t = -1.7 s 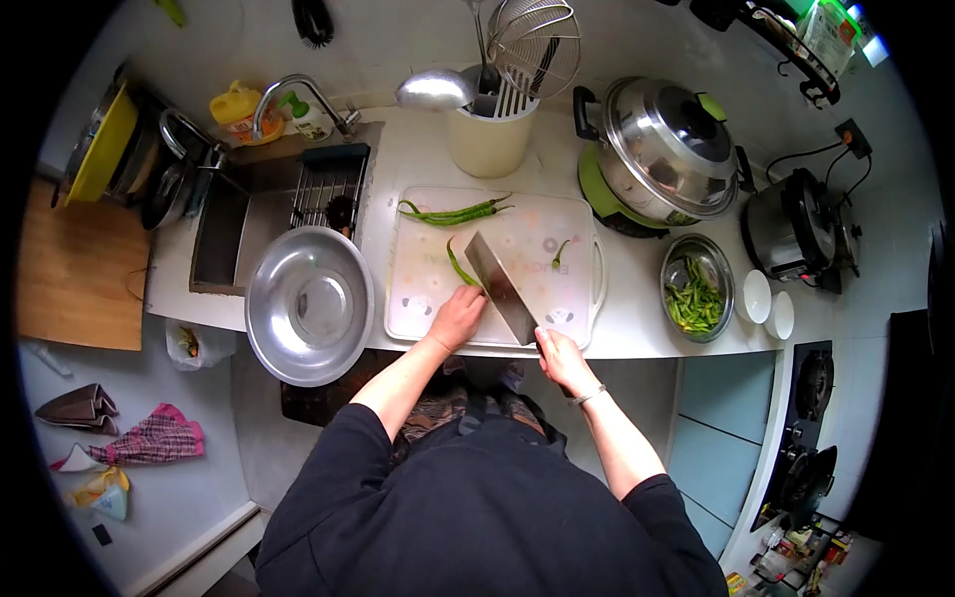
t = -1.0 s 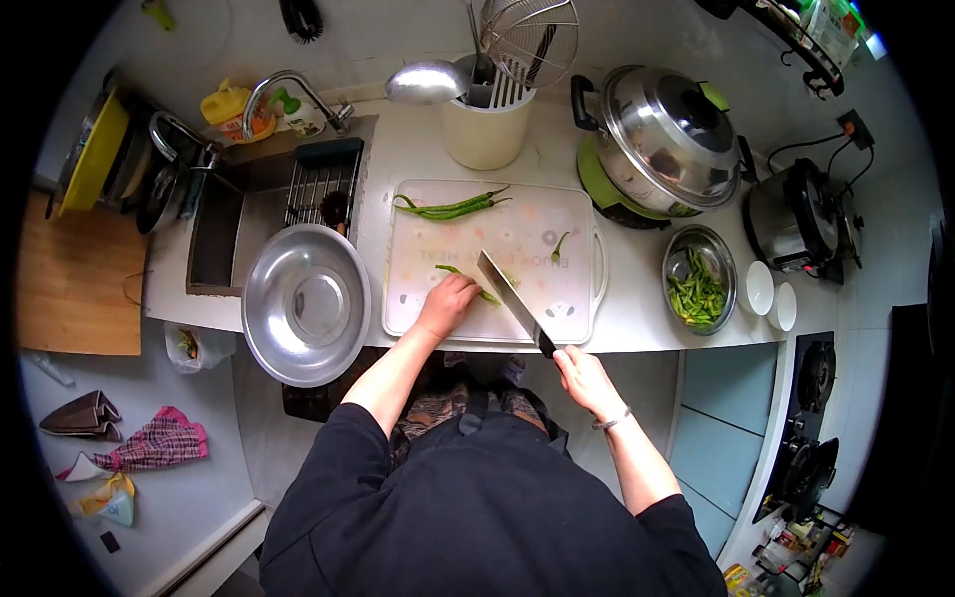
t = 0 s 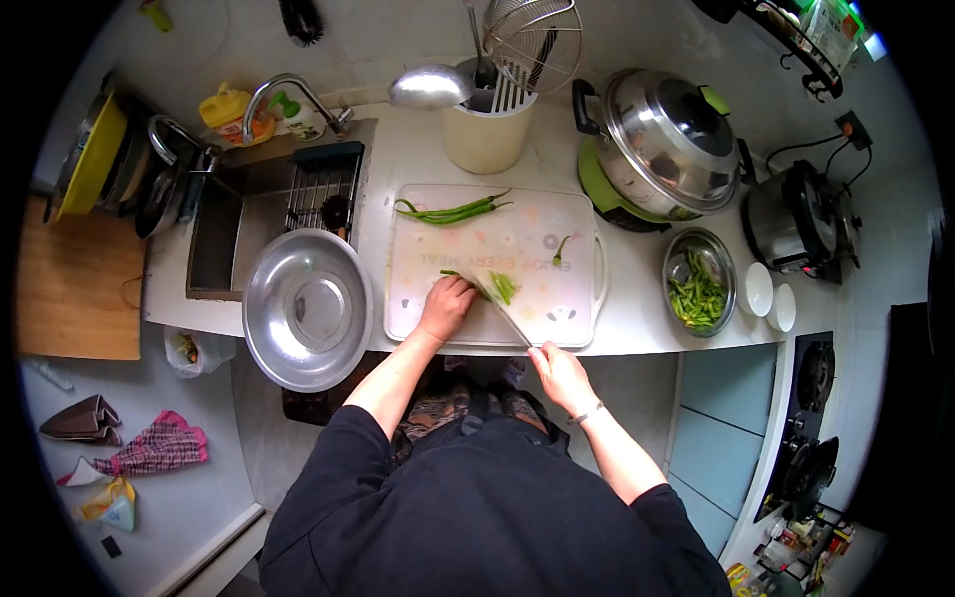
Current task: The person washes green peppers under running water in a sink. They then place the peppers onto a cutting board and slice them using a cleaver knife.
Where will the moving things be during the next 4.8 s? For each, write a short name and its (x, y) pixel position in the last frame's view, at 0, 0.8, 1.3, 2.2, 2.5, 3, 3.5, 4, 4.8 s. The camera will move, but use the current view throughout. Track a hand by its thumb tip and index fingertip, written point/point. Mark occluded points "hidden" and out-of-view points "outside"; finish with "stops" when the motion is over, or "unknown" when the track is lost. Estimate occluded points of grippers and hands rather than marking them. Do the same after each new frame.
steel cleaver: (501, 310) (494, 295) (510, 308) (506, 315) (503, 302) (497, 293) (487, 303) (484, 289) (554, 295)
long green pepper: (460, 278) (456, 275) (472, 294) (467, 290) (470, 291) (463, 291) (457, 292) (460, 292) (455, 283)
left hand: (472, 297)/(475, 292) (472, 300)/(473, 296) (462, 311)/(469, 301) (458, 306)/(466, 298) (459, 304)/(464, 299) (452, 304)/(454, 299) (449, 303)/(450, 300) (446, 307)/(445, 302) (446, 287)/(441, 283)
right hand: (532, 353)/(546, 362) (527, 340)/(531, 362) (549, 357)/(554, 374) (546, 351)/(565, 357) (545, 332)/(554, 349) (539, 334)/(550, 352) (534, 338)/(550, 349) (526, 323)/(531, 350) (589, 349)/(587, 374)

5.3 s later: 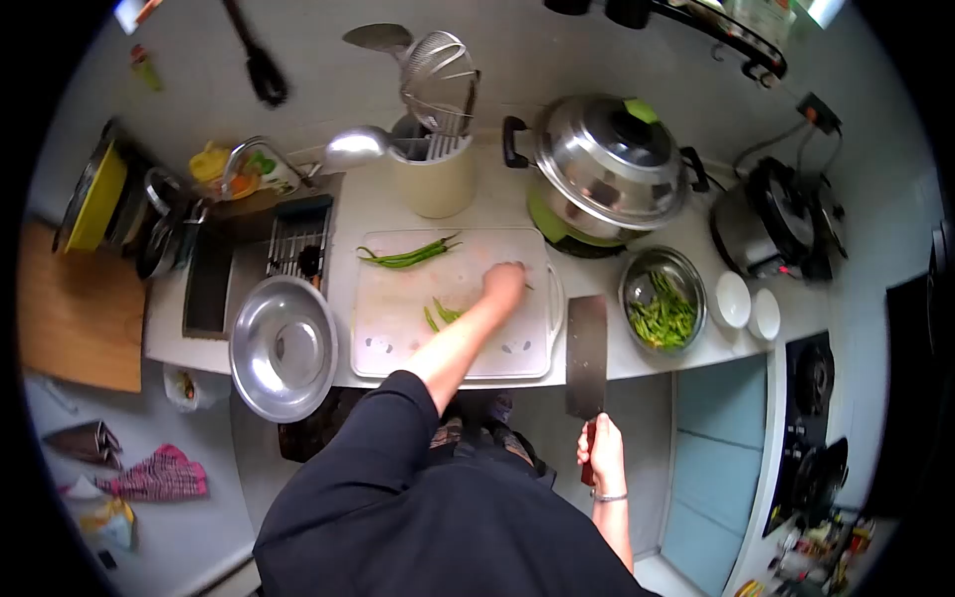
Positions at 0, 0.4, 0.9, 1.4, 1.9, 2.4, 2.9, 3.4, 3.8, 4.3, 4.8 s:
steel cleaver: (586, 358) (552, 325) (401, 310) (430, 304) (448, 342) (507, 309) (477, 318) (451, 312) (447, 310) (440, 290) (499, 305)
long green pepper: (406, 261) (406, 261) (406, 261) (406, 261) (406, 261) (421, 254) (404, 313) (401, 314) (400, 313) (396, 316) (381, 322)
long green pepper: (406, 254) (406, 254) (406, 254) (406, 254) (406, 254) (420, 248) (403, 307) (400, 308) (399, 307) (395, 310) (381, 315)
green pepper stem: (527, 285) (456, 292) (191, 408) hidden hidden hidden hidden hidden hidden hidden hidden
left hand: (516, 279)/(519, 272) (459, 303)/(457, 289) (195, 406)/(197, 404) (159, 357)/(161, 353) (386, 280)/(389, 269) (425, 262)/(426, 244) (424, 310)/(423, 295) (423, 307)/(423, 296) (423, 309)/(423, 297) (425, 312)/(425, 299) (448, 289)/(444, 284)
right hand: (605, 412)/(586, 430) (588, 373)/(575, 397) (444, 348)/(444, 378) (458, 358)/(453, 382) (475, 398)/(486, 403) (526, 367)/(538, 375) (501, 379)/(515, 386) (476, 367)/(496, 367) (470, 365)/(490, 365) (459, 338)/(476, 342) (518, 371)/(530, 378)

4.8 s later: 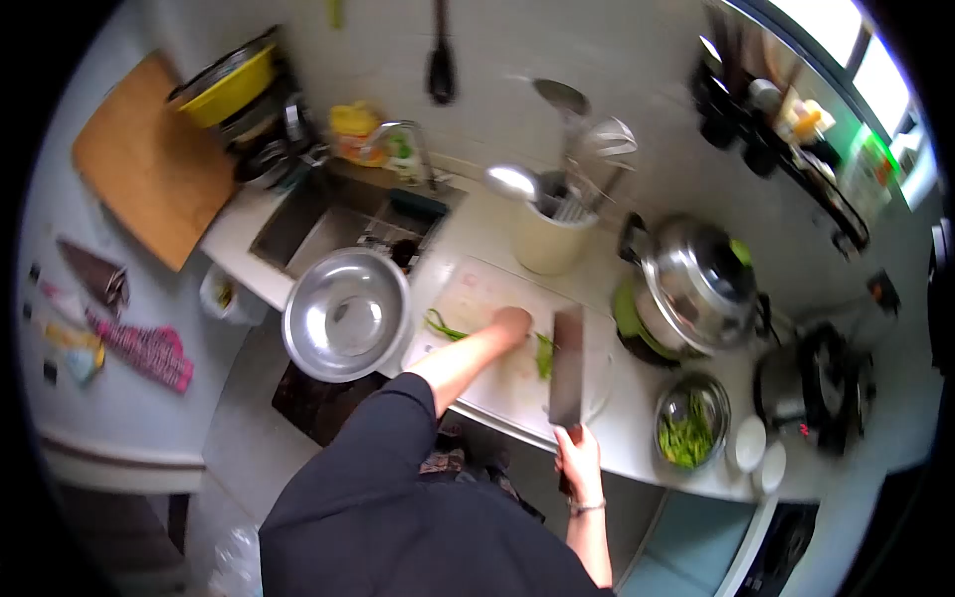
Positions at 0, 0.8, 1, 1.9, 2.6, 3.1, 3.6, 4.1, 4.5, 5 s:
steel cleaver: (566, 367) (466, 313) (456, 307) (544, 395) (545, 388) (539, 388) (525, 394) (526, 395) (516, 399) (526, 381)
long green pepper: (452, 334) (452, 334) (452, 334) (474, 337) (489, 357) (481, 370) (475, 363) (489, 349) stops
long green pepper: (454, 330) (454, 330) (454, 330) (476, 331) (478, 311) (478, 306) (485, 293) stops
left hand: (519, 335)/(518, 330) (194, 270)/(185, 272) (183, 248)/(176, 249) (473, 343)/(476, 334) (482, 355)/(492, 351) (487, 320)/(492, 314) (485, 389)/(498, 382) (492, 381)/(503, 374) stops
right hand: (556, 428)/(562, 439) (461, 375)/(468, 383) (449, 369)/(455, 378) (540, 456)/(547, 464) (540, 447)/(546, 457) (532, 446)/(539, 455) (528, 451)/(540, 460) (527, 455)/(542, 461) (530, 449)/(542, 464) (538, 430)/(535, 449)

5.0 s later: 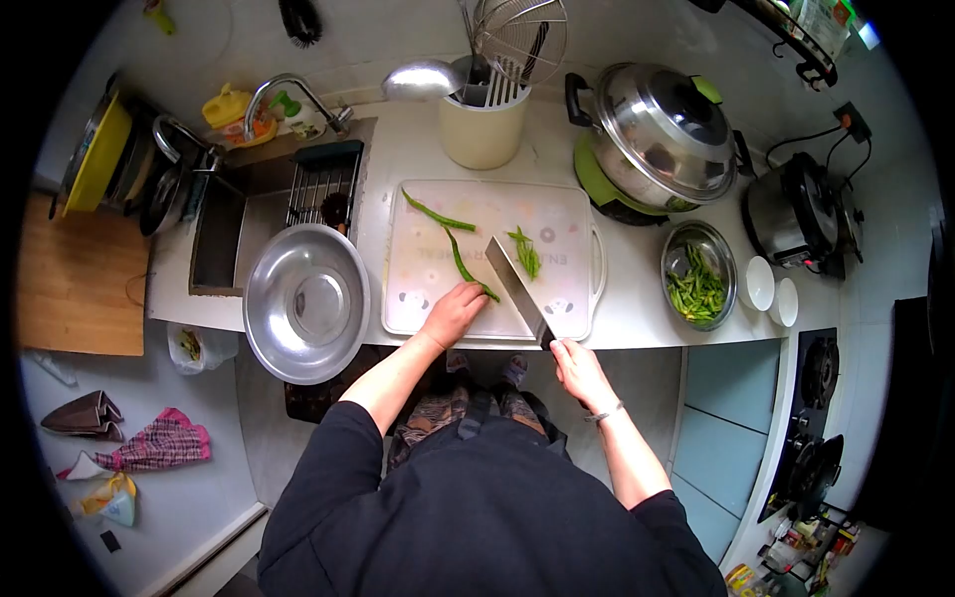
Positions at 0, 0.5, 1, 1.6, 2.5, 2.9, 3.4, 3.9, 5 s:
steel cleaver: (519, 293) (513, 309) (519, 291) (530, 308) (504, 307) (512, 300) (501, 305) (515, 291) (513, 315)
right hand: (553, 341)/(556, 361) (552, 357)/(566, 367) (553, 340)/(556, 361) (567, 360)/(576, 376) (544, 353)/(559, 364) (549, 352)/(557, 365) (534, 352)/(545, 370) (548, 342)/(550, 364) (551, 362)/(562, 377)

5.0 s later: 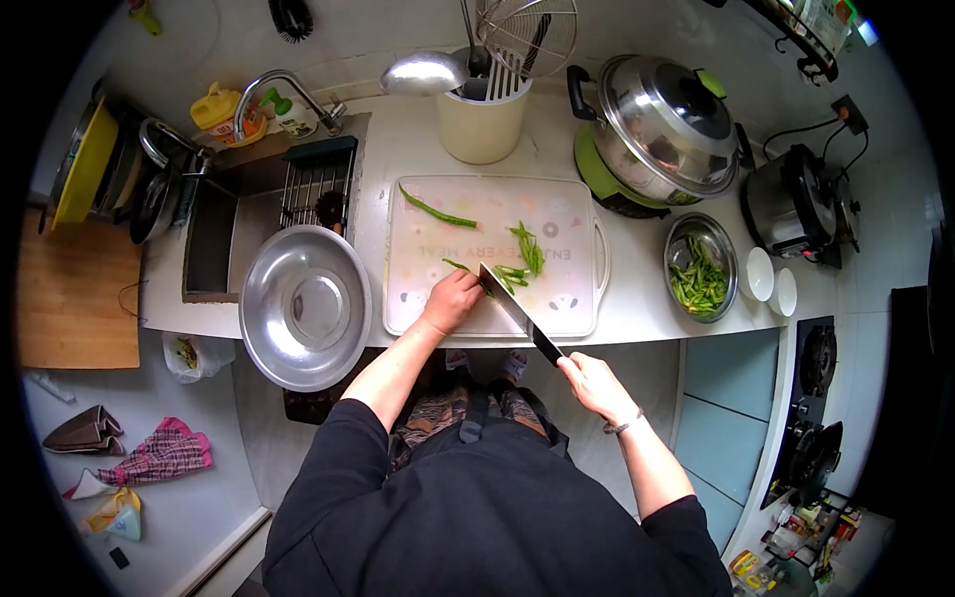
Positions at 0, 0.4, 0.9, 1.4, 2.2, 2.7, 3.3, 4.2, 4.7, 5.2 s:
steel cleaver: (519, 313) (509, 287) (519, 305) (513, 304) (501, 290) (508, 303) (499, 300) (486, 277) (487, 293) (483, 289)
left hand: (479, 294)/(479, 291) (475, 295)/(481, 290) (482, 295)/(484, 290) (479, 295)/(482, 292) (475, 292)/(477, 288) (475, 290)/(476, 287) (471, 286)/(470, 282) (464, 281)/(465, 277) stops
right hand: (560, 360)/(570, 375) (541, 335)/(542, 358) (555, 358)/(563, 379) (550, 354)/(559, 371) (537, 337)/(546, 350) (540, 359)/(549, 378) (530, 354)/(540, 372) (514, 321)/(516, 342) (515, 347)/(520, 366) (504, 341)/(506, 363)

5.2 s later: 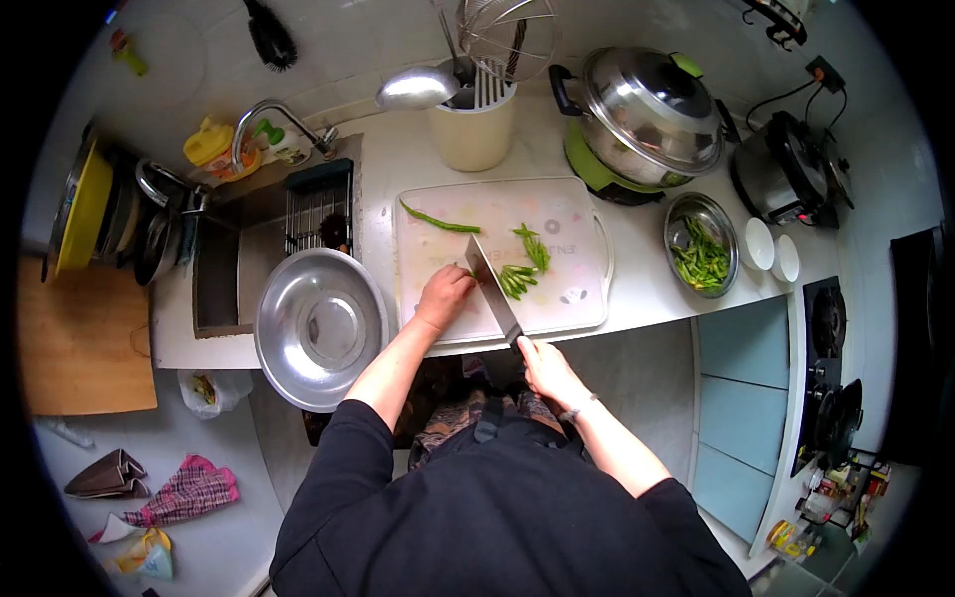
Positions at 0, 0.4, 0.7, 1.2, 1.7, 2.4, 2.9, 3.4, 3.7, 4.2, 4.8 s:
steel cleaver: (494, 291) (530, 260) (524, 275) (529, 289) (520, 287) (515, 287) (544, 272) (517, 285) (514, 296) (502, 292) (515, 298)
long green pepper: (472, 276) (472, 275) (466, 274) (438, 297) (251, 405) hidden hidden hidden hidden hidden hidden
long green pepper: (437, 222) (437, 222) (437, 222) (437, 222) (437, 222) (437, 222) (440, 222) (457, 270) (458, 269) (457, 265) (453, 263)
left hand: (473, 287)/(473, 285) (469, 282)/(473, 273) (462, 279)/(461, 272) (440, 305)/(434, 302) (253, 413)/(247, 409) (266, 295)/(264, 287) (462, 229)/(465, 218) (483, 291)/(485, 285) (480, 290)/(482, 286) stops
right hand: (521, 338)/(525, 360) (555, 308)/(555, 333) (554, 325)/(550, 339) (558, 347)/(568, 341) (563, 336)/(579, 338) (548, 346)/(557, 344) (567, 337)/(577, 341) (555, 343)/(570, 342) (559, 343)/(575, 349) (548, 327)/(560, 339) (563, 335)/(574, 352)

